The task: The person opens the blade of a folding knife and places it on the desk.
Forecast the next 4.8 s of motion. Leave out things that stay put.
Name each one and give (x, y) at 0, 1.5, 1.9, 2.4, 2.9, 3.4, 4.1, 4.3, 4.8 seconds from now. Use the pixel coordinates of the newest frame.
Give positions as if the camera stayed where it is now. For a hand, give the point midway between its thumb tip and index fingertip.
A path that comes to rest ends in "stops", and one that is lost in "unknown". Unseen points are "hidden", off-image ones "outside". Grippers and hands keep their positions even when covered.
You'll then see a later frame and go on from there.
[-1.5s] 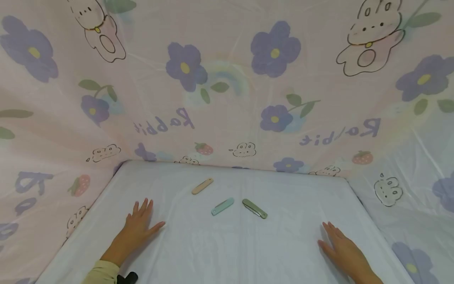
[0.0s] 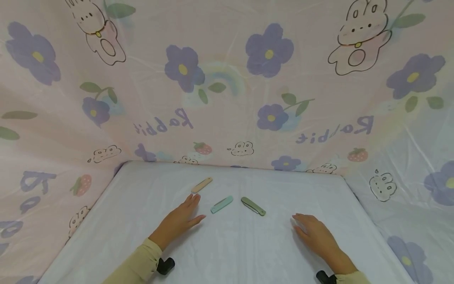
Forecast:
left hand: (203, 208) (248, 209) (250, 210) (250, 208) (250, 210) (249, 204) (245, 197) (243, 197) (245, 206)
right hand: (297, 223) (268, 217) (263, 216) (262, 214) (263, 214) (263, 216) (257, 217) (255, 218) (252, 222)

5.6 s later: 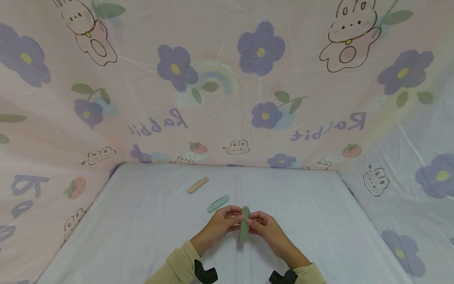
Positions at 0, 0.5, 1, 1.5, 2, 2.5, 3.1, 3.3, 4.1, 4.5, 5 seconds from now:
olive green folding knife: (245, 223) (243, 227) (243, 227) (243, 227) (242, 226) (240, 225) (238, 223) (238, 222) (238, 217) (238, 216) (238, 211)
left hand: (246, 216) (246, 218) (245, 219) (244, 218) (243, 218) (240, 215) (236, 212) (234, 211) (228, 207) (226, 206) (223, 205)
right hand: (248, 221) (249, 223) (248, 223) (250, 223) (252, 224) (254, 224) (257, 224) (259, 223) (263, 219) stops

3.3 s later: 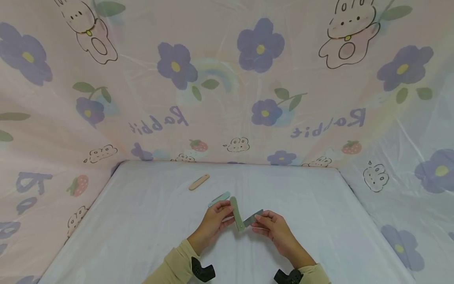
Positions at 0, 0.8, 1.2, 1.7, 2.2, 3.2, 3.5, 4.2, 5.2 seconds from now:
olive green folding knife: (238, 219) (239, 213) (239, 212) (238, 207) (238, 206) (244, 205) (247, 200) (257, 190) (260, 184)
left hand: (234, 207) (229, 204) (227, 203) (224, 202) (223, 203) (226, 204) (231, 199) (242, 188) (247, 185)
right hand: (260, 219) (263, 215) (263, 216) (262, 214) (261, 214) (266, 212) (270, 206) (278, 196) (279, 186)

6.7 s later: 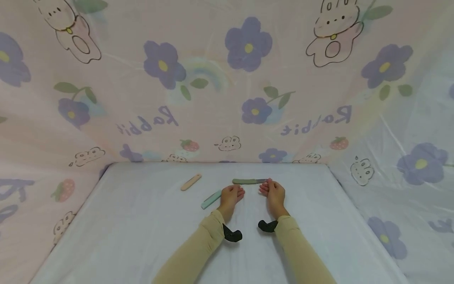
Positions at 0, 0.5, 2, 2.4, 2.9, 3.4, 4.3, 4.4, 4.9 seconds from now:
light mint blue folding knife: (211, 200) hidden (213, 197) (213, 197) (215, 196) (219, 199) (219, 205) stops
left hand: (242, 188) (224, 191) (211, 203) (212, 204) (213, 204) (218, 203) stops
right hand: (269, 181) (250, 185) (223, 199) (221, 200) (220, 198) (223, 201) stops

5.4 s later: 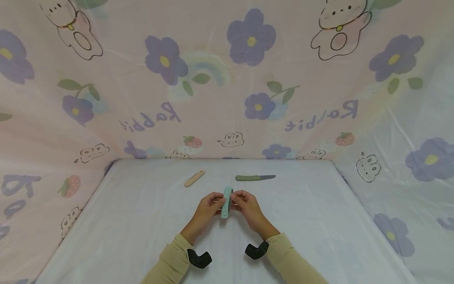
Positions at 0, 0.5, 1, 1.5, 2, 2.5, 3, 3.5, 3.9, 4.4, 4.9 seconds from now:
light mint blue folding knife: (226, 202) (226, 201) (228, 200) (228, 201) (230, 203) (230, 203) (231, 202) (232, 203) (233, 202) (234, 200) (238, 196)
right hand: (233, 197) (234, 196) (239, 196) (241, 197) (246, 199) (249, 198) (251, 198) (253, 200) (253, 201) (254, 202) (259, 201)

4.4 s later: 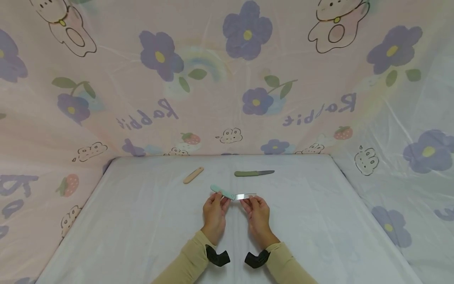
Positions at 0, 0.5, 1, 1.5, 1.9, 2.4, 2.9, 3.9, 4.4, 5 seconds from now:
light mint blue folding knife: (233, 196) (237, 192) (238, 194) (239, 192) (242, 190) (251, 187) (256, 182) (255, 180) stops
left hand: (222, 193) (227, 191) (228, 192) (229, 191) (232, 189) (241, 189) (247, 185) (247, 182) stops
right hand: (253, 197) (258, 196) (258, 198) (259, 197) (264, 193) (272, 187) (279, 183) (275, 178) stops

